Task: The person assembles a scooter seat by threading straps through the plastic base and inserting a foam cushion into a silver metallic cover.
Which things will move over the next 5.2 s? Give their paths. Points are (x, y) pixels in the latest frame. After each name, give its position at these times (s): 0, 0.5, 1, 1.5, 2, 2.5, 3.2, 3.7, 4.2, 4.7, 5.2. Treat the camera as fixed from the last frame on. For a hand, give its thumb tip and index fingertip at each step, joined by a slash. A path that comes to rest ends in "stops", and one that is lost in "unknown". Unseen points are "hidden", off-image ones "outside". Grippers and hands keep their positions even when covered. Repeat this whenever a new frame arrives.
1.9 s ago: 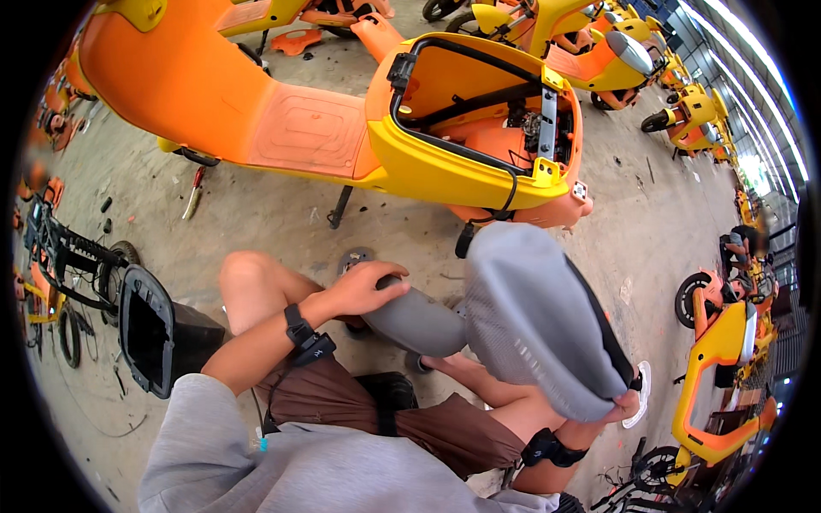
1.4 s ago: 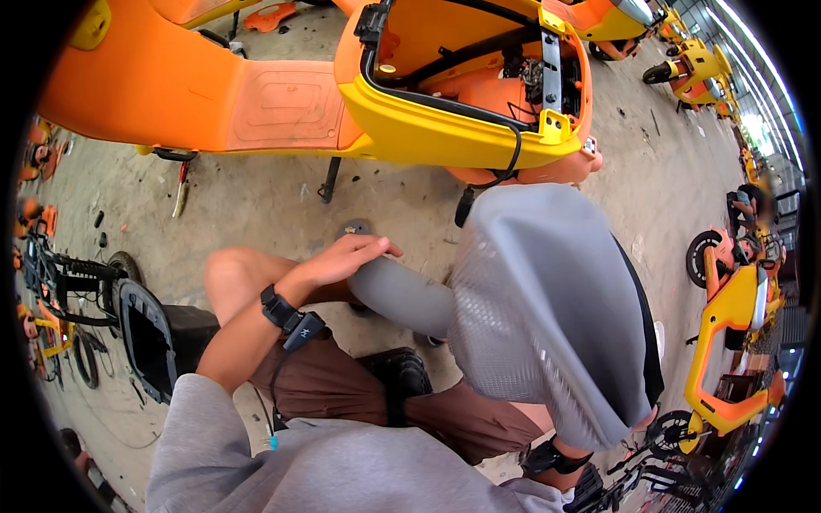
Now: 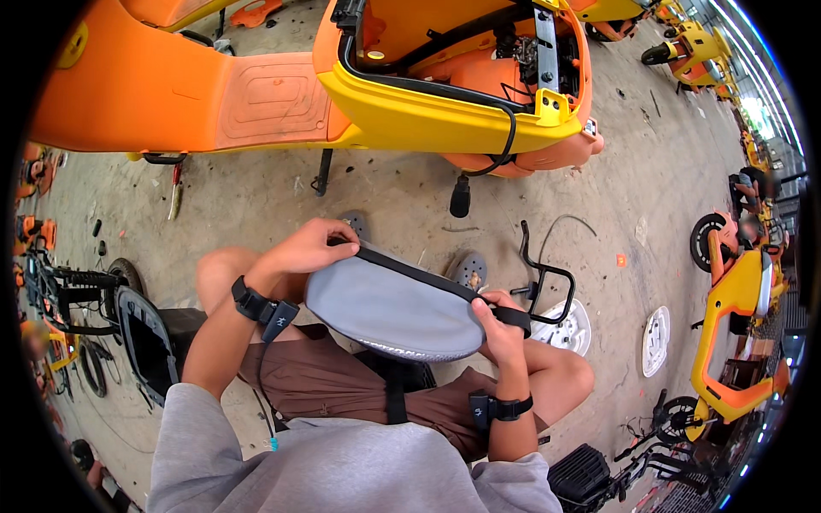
silver and grey seat cover with black strap: (395, 305) (401, 300) (399, 309) (399, 308) (418, 316) (404, 320) (447, 349) (438, 376) (402, 392) (412, 365) (424, 336)
grey foam seat cushion with plastic base: hidden hidden hidden hidden hidden (426, 295) (508, 311) (549, 270) (483, 296) (475, 280) (495, 268)
left hand: (359, 248)/(356, 246) (365, 231)/(363, 233) (325, 274)/(335, 243) (330, 291)/(324, 270) (412, 342)/(436, 279) (405, 359)/(413, 318) (412, 372)/(409, 321) (286, 448)/(272, 329) (293, 431)/(299, 355) (296, 419)/(309, 349) (373, 389)/(371, 334)
right hand: (474, 301)/(477, 299) (475, 281)/(475, 284) (479, 324)/(492, 323) (450, 344)/(471, 336) (465, 340)/(481, 328) (494, 358)/(492, 351) (542, 362)/(546, 346) (566, 333)/(581, 314) (493, 403)/(479, 394) (547, 289)/(527, 318) (523, 237)/(512, 240)

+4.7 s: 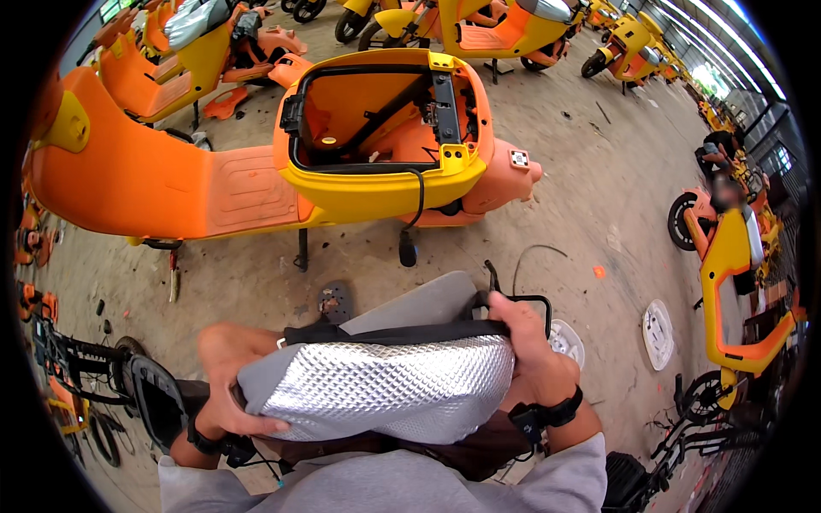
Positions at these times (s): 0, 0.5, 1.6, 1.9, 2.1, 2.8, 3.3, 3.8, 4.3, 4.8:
silver and grey seat cover with black strap: (378, 382) (400, 370) (427, 357) (404, 367) (400, 379) (390, 371) (388, 377) (375, 385) (356, 378) (352, 390)
grey foam seat cushion with plastic base: (417, 307) (450, 301) (434, 321) (439, 322) (428, 327) (407, 323) (406, 324) (406, 342) (389, 333) (386, 351)
left hand: (289, 435)/(295, 376) (356, 412)/(348, 367) (374, 366)/(366, 340) (400, 357)/(390, 309) (395, 355)/(391, 302) (365, 351)/(368, 307) (366, 354)/(377, 303) (356, 359)/(373, 327) (337, 341)/(344, 317) (325, 356)/(342, 325)
right hand: (489, 304)/(479, 334) (479, 272)/(473, 277) (435, 308)/(466, 290) (409, 309)/(430, 294) (394, 323)/(405, 298) (427, 358)/(429, 353) (415, 390)/(420, 375) (404, 390)/(414, 391) (363, 375)/(383, 378) (366, 389)/(381, 393)

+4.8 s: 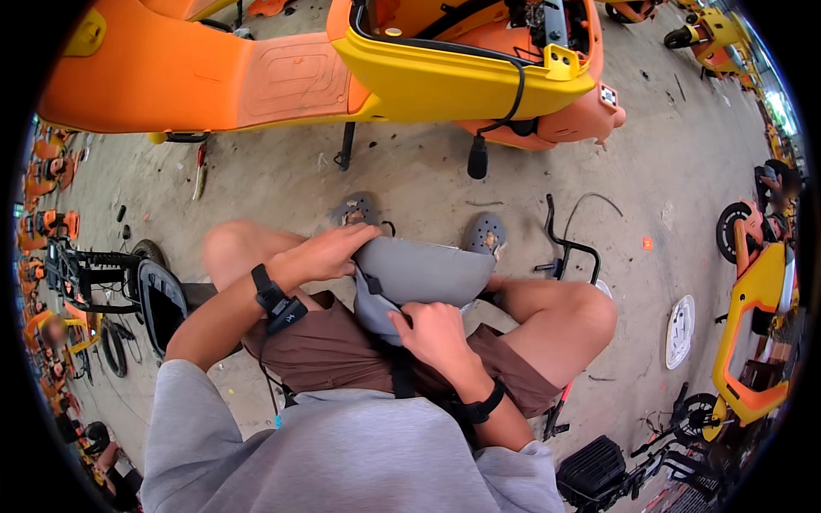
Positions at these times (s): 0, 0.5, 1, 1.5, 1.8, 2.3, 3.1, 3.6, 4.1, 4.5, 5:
silver and grey seat cover with black strap: (378, 313) (410, 324) (411, 306) (410, 281) (412, 281) (409, 297) (416, 330) (401, 331) (414, 329) (415, 319) (406, 320)
grey foam seat cushion with plastic base: (426, 273) (418, 246) (418, 246) (426, 217) (424, 226) (429, 256) (437, 289) (432, 285) (430, 285) (437, 275) (435, 278)
left hand: (354, 269)/(380, 236) (393, 318)/(398, 309) (383, 292)/(383, 284) (389, 256)/(389, 246) (389, 260)/(388, 249) (386, 277)/(385, 266) (359, 300)/(361, 292) (357, 306)/(357, 298) (359, 307)/(360, 298) stops
right hand: (395, 315)/(411, 322) (412, 329)/(418, 313) (442, 318)/(453, 302) (453, 277)/(465, 271) (457, 273)/(470, 269) (455, 297)/(458, 289) (465, 342)/(453, 326) (489, 301)/(488, 291) (533, 273)/(528, 271) (542, 309)/(534, 292) (446, 326)/(456, 316)

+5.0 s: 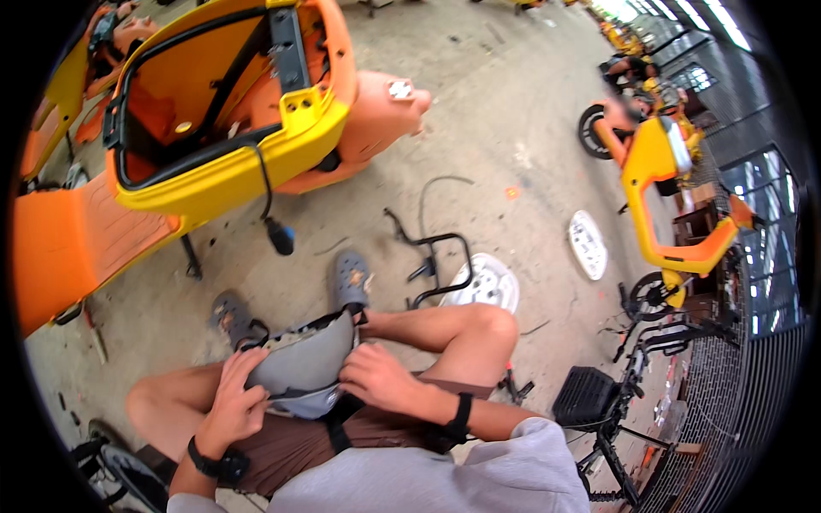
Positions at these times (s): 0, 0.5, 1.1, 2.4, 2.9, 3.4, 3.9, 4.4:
silver and grey seat cover with black strap: (308, 401) (309, 404) (304, 394) (288, 410) (301, 424) (298, 425) (297, 424) (295, 418)
grey foam seat cushion with plastic base: (305, 359) (306, 361) (299, 358) (295, 361) (285, 369) stops
left hand: (265, 405)/(258, 399) (263, 400)/(260, 398) (262, 395)/(258, 395) (289, 368)/(280, 348) (292, 423)/(300, 409) (284, 427)/(277, 420) (278, 424)/(279, 411) (269, 418)/(264, 406)
right hand: (345, 388)/(347, 376) (346, 401)/(344, 385) (338, 385)/(345, 375) (301, 402)/(295, 395) (317, 425)/(313, 422) (315, 423)/(315, 423) (296, 412)/(297, 404) (276, 392)/(263, 358)

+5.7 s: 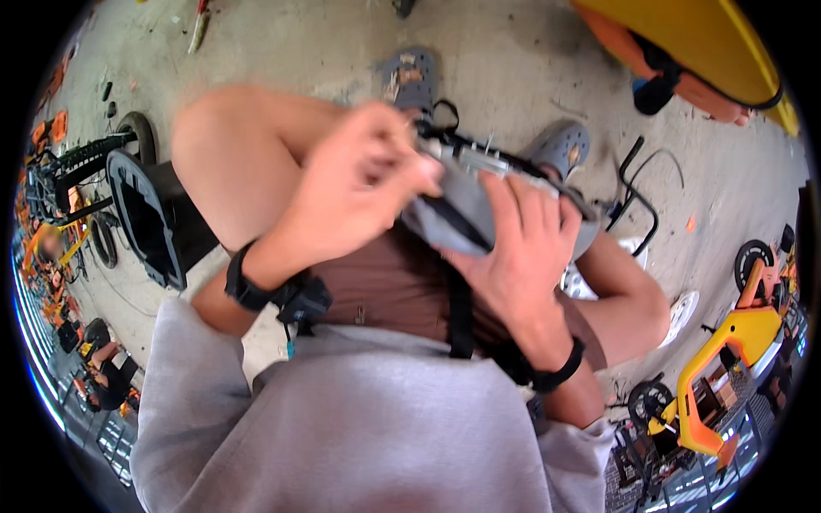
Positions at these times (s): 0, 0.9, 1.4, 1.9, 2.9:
grey foam seat cushion with plastic base: (494, 199) (502, 189) (513, 191) (513, 189) (513, 197)
left hand: (430, 163)/(420, 160) (406, 101)/(396, 121) (441, 82)/(397, 126) (451, 225)/(456, 200) (421, 229)/(418, 209)
right hand: (459, 243)/(487, 175) (463, 251)/(485, 192) (454, 253)/(479, 188) (456, 234)/(492, 175) (453, 234)/(490, 168)

